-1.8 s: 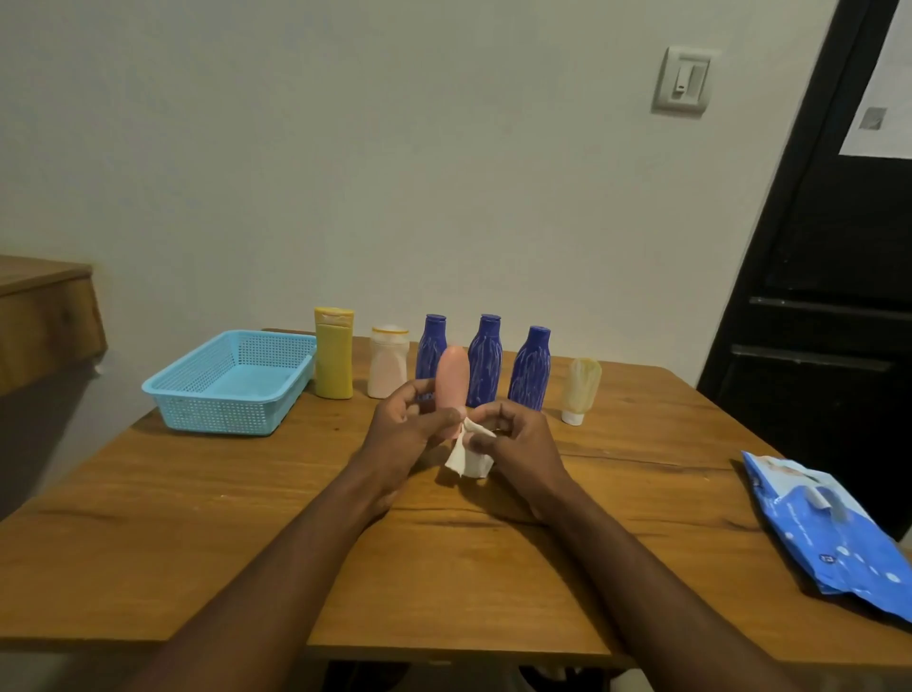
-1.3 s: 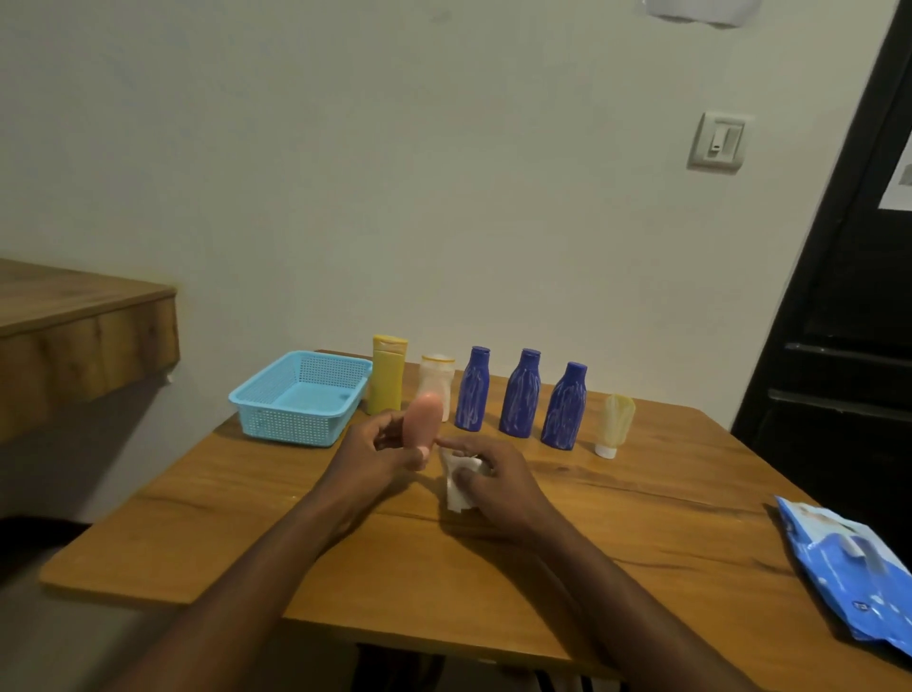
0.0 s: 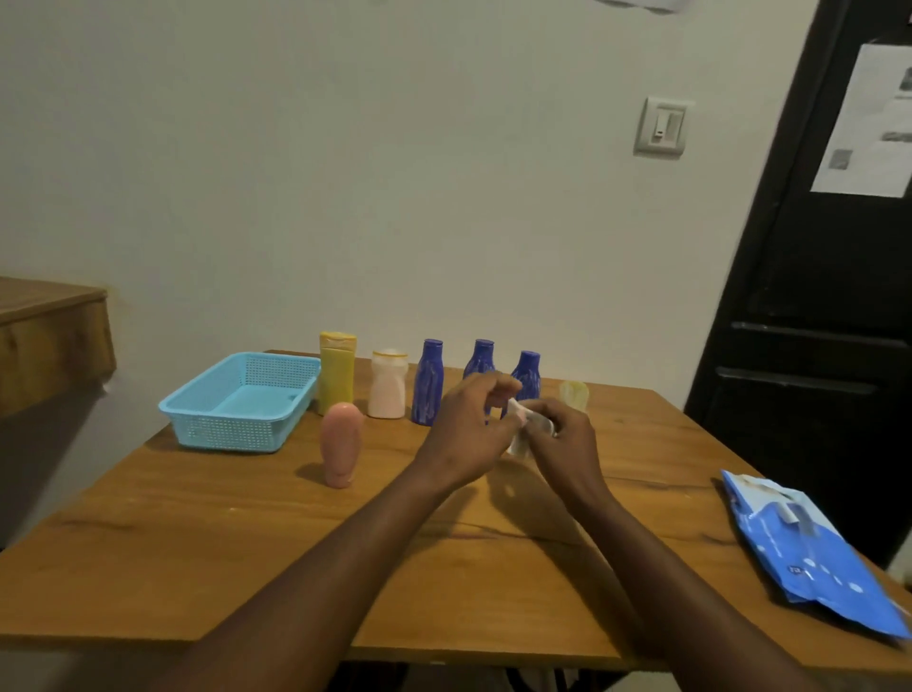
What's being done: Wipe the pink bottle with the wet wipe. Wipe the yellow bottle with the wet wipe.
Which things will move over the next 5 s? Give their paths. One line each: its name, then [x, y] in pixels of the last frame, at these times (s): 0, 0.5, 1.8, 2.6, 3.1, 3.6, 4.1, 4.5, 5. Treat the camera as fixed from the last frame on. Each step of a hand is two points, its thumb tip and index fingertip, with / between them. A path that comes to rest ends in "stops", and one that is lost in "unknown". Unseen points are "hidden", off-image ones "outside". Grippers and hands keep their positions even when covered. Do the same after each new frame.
white wet wipe: [524, 425] [594, 441] [540, 489] [496, 498] [530, 481] [505, 471] [505, 474] [501, 476] [487, 490]
yellow squeeze bottle with white cap: [574, 399] [573, 410] [509, 470] [494, 475] [498, 483] [492, 480] [492, 496] [492, 504] [490, 508]
left hand: [523, 411]/[521, 381] [572, 445]/[570, 424] [506, 503]/[487, 448] [486, 499]/[472, 462] [488, 496]/[466, 459] [490, 505]/[459, 458] [494, 521]/[467, 457] [496, 529]/[467, 457] [492, 530]/[468, 458]
right hand: [524, 417]/[514, 407] [598, 434]/[588, 428] [545, 476]/[536, 465] [495, 517]/[480, 486] [526, 485]/[527, 451] [508, 496]/[499, 468] [506, 499]/[501, 466] [504, 501]/[499, 468] [493, 518]/[483, 489]

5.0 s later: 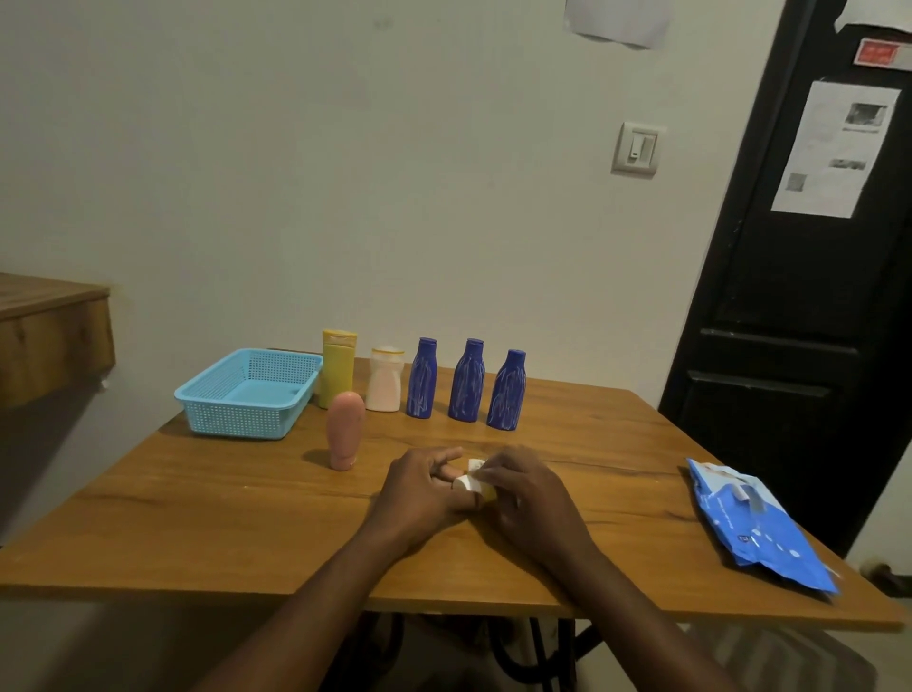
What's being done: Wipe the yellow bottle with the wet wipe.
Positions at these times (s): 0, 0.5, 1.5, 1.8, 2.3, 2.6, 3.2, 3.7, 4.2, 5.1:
white wet wipe: [477, 469] [476, 473] [472, 480] [477, 468] [504, 461] [492, 463] [508, 473] [476, 484] [511, 476] [495, 461]
left hand: [483, 503]/[461, 442] [485, 507]/[464, 439] [485, 501]/[453, 427] [484, 502]/[460, 430] [480, 495]/[471, 442] [473, 476]/[459, 448] [471, 489]/[457, 455] [473, 492]/[460, 457] [470, 499]/[464, 463] [469, 503]/[466, 472]
right hand: [483, 494]/[474, 469] [491, 480]/[491, 444] [474, 494]/[465, 477] [480, 490]/[473, 464] [505, 478]/[502, 449] [490, 483]/[486, 452] [507, 479]/[504, 457] [478, 500]/[463, 472] [505, 481]/[503, 464] [491, 487]/[485, 452]

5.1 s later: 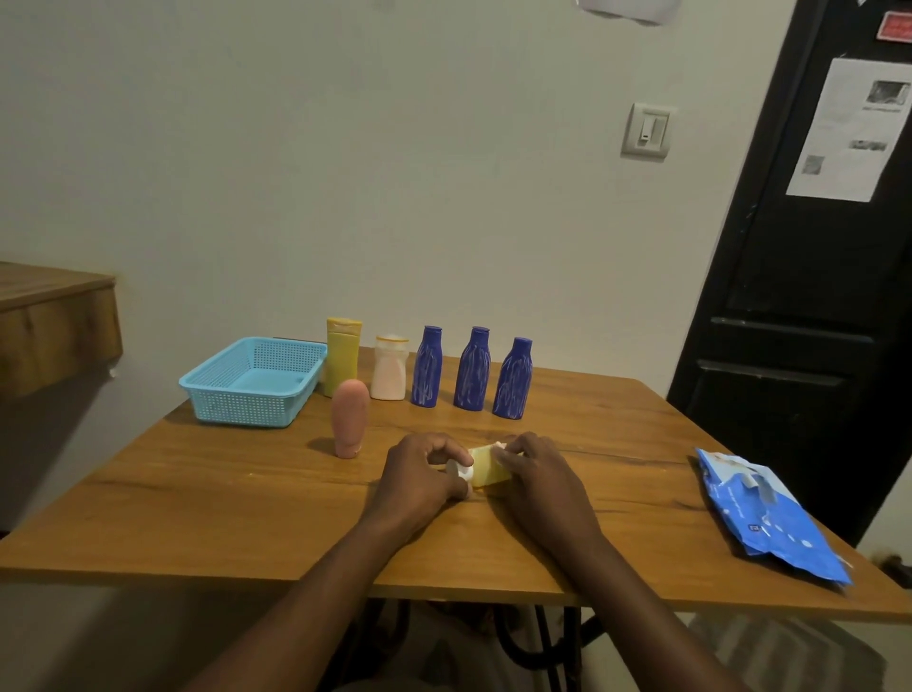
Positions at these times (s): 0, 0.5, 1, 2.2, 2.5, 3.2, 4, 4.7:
white wet wipe: [500, 449] [494, 441] [484, 448] [538, 451] [542, 446] [502, 457] [512, 447] [530, 447]
yellow squeeze bottle with white cap: [484, 467] [486, 465] [482, 468] [483, 448] [491, 451] [484, 470] [496, 472] [493, 462]
left hand: [474, 491]/[470, 460] [472, 491]/[472, 471] [475, 485]/[472, 469] [470, 465]/[455, 449] [480, 475]/[464, 442] [486, 493]/[476, 454] [484, 493]/[481, 455] [483, 472]/[471, 441]
right hand: [496, 475]/[490, 440] [492, 470]/[488, 425] [487, 481]/[473, 444] [544, 446]/[534, 430] [546, 449]/[538, 429] [502, 464]/[496, 458] [519, 450]/[512, 432] [534, 447]/[529, 434]

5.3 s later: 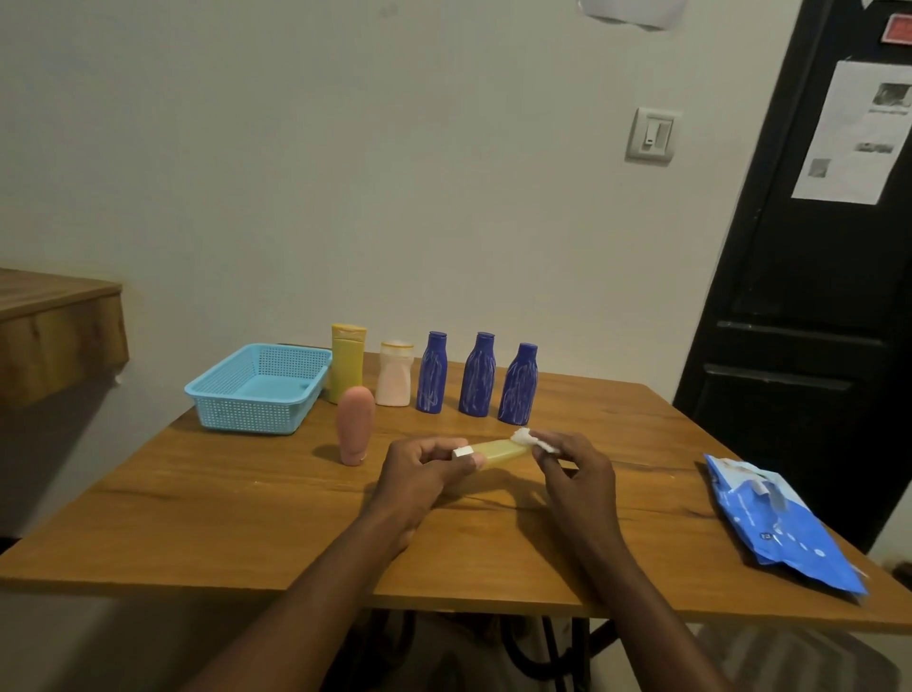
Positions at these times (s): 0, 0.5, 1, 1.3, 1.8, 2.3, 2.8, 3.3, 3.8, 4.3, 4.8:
white wet wipe: [530, 441] [532, 450] [494, 457] [496, 468] [488, 467] [494, 473] [500, 458] [497, 486] [489, 475] [493, 486] [492, 483]
yellow squeeze bottle with white cap: [494, 451] [515, 450] [465, 429] [478, 433] [464, 427] [472, 428] [465, 435] [473, 432] [465, 425] stops
left hand: [481, 457]/[470, 443] [506, 474]/[490, 448] [485, 457]/[479, 448] [495, 467]/[490, 452] [481, 458]/[479, 448] [493, 460]/[483, 445] [492, 453]/[475, 434] [486, 445]/[483, 435] [485, 439]/[476, 430] [479, 444]/[469, 434] [480, 442]/[469, 431]
right hand: [539, 450]/[532, 428] [536, 451]/[524, 437] [500, 472]/[491, 449] [505, 455]/[494, 443] [504, 467]/[492, 451] [510, 470]/[495, 453] [502, 471]/[497, 449] [509, 476]/[492, 458] [502, 483]/[485, 469] [504, 477]/[503, 469] [503, 474]/[502, 464]

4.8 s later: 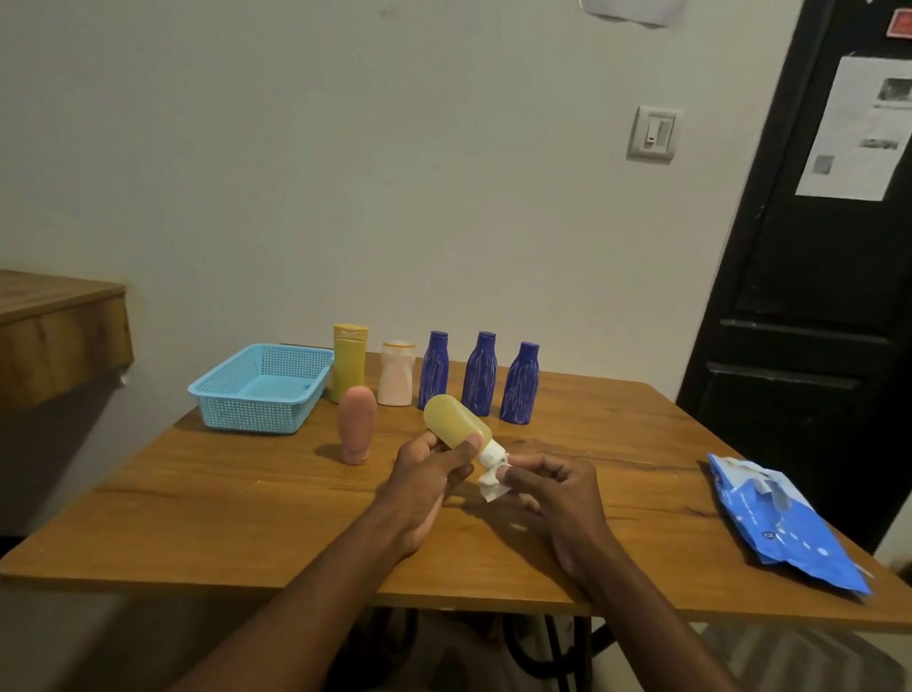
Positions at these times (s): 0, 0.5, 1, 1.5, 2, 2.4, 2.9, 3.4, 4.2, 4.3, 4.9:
white wet wipe: [493, 482] [499, 476] [504, 475] [506, 474] [496, 492] [498, 487] [490, 493] [522, 463] [473, 490] [453, 490] [390, 468]
yellow squeeze bottle with white cap: [462, 428] [463, 429] [465, 432] [468, 434] [468, 434] [467, 434] [465, 433] [487, 446] [438, 461] [407, 458] [338, 451]
left hand: [480, 441]/[470, 430] [481, 442]/[471, 434] [482, 444]/[471, 434] [484, 444]/[475, 433] [483, 445]/[473, 434] [483, 444]/[474, 436] [481, 445]/[470, 435] [505, 466]/[490, 442] [458, 483]/[435, 443] [425, 481]/[397, 439] [351, 478]/[331, 437]
right hand: [504, 472]/[503, 463] [508, 471]/[507, 462] [510, 471]/[509, 464] [509, 474]/[510, 467] [503, 479]/[502, 471] [505, 478]/[506, 470] [501, 479]/[501, 474] [523, 458]/[514, 444] [486, 476]/[474, 467] [463, 478]/[453, 468] [402, 451]/[391, 443]

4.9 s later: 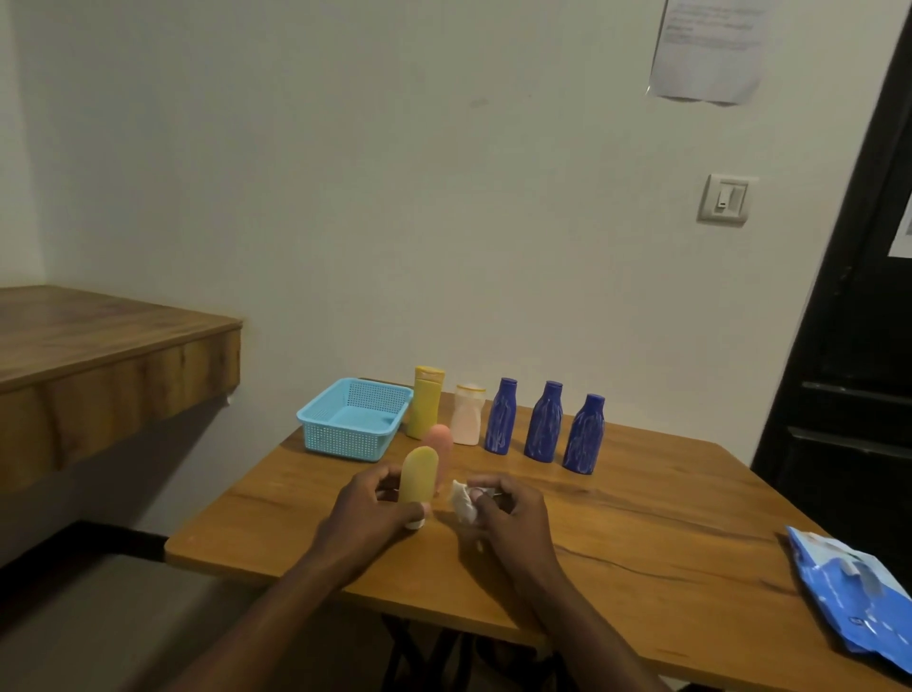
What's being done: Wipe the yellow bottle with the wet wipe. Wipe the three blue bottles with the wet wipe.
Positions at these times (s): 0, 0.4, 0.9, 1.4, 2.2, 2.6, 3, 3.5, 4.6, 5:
white wet wipe: [465, 502] [499, 505] [579, 501] [612, 491] [598, 476] [595, 473] [598, 484] [609, 522] [640, 487] [606, 497]
dark blue bottle: [584, 435] [584, 435] [584, 435] [584, 435] [584, 435] [587, 433] [592, 442] [601, 472] [607, 494] [603, 484]
left hand: [431, 508]/[415, 469] [430, 490]/[393, 434] [551, 459]/[538, 415] [584, 487]/[569, 456] [588, 481]/[565, 452] [591, 478]/[571, 452] [593, 485]/[576, 461] [601, 508]/[584, 501] [619, 447]/[615, 426] [616, 446]/[611, 425]
right hand: [476, 488]/[467, 480] [511, 496]/[505, 484] [596, 498]/[588, 488] [626, 485]/[616, 477] [604, 459]/[597, 448] [602, 458]/[589, 450] [604, 466]/[593, 462] [613, 502]/[593, 498] [642, 484]/[646, 471] [595, 510]/[610, 475]

